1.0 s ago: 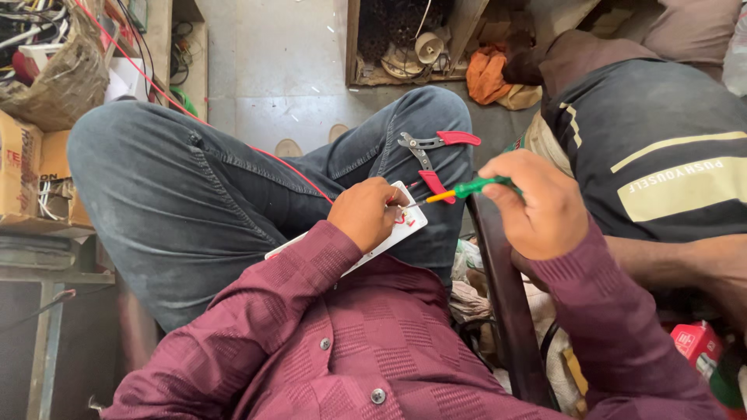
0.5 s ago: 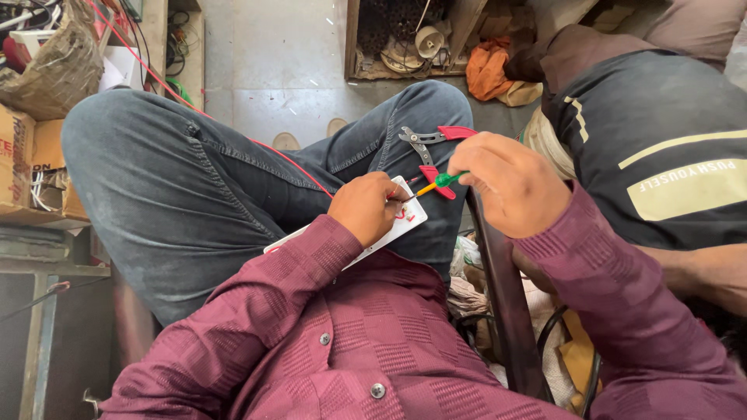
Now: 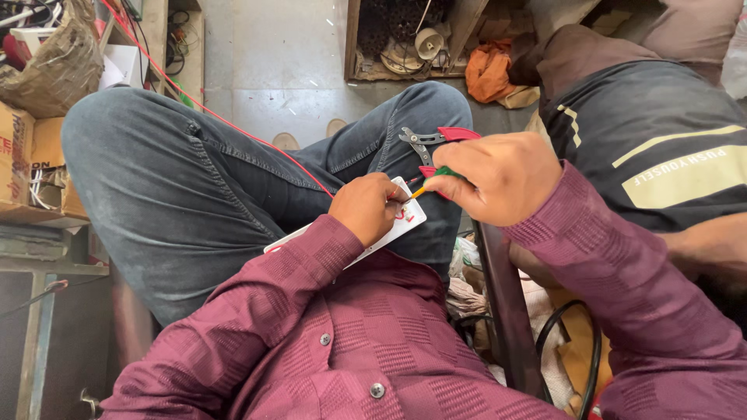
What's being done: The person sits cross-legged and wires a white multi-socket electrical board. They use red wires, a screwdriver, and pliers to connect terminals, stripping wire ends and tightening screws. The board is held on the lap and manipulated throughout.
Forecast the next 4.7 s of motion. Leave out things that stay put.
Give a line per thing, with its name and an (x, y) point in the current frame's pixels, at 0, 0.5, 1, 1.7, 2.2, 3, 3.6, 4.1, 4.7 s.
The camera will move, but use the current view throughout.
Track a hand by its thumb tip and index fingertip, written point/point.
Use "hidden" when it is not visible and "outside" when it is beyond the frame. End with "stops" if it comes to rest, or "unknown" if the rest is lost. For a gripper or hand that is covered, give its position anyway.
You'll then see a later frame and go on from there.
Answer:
white socket board with red wiring: (394, 228) (394, 227) (395, 228) (395, 227) (395, 226) (356, 237) (329, 128) (271, 73) (340, 70)
green and yellow screwdriver: (430, 183) (417, 197) (413, 197) (410, 200) (415, 198) (414, 199) (496, 151) (400, 142) (424, 127)
long red wire: (210, 113) (210, 113) (210, 113) (210, 113) (210, 113) (202, 119) (146, 74) (93, 31) (81, 59)
left hand: (396, 207)/(405, 201) (396, 208)/(403, 204) (396, 207)/(405, 203) (394, 207)/(403, 202) (397, 206)/(403, 202) (351, 169)/(366, 164) (290, 171)/(279, 158) (255, 87)/(274, 95) (323, 100)/(348, 91)
right hand: (435, 186)/(444, 163) (428, 195)/(422, 174) (440, 200)/(428, 188) (420, 203)/(430, 189) (430, 205)/(425, 190) (424, 200)/(429, 185) (464, 189)/(466, 179) (370, 171)/(359, 173) (397, 152)/(386, 149)

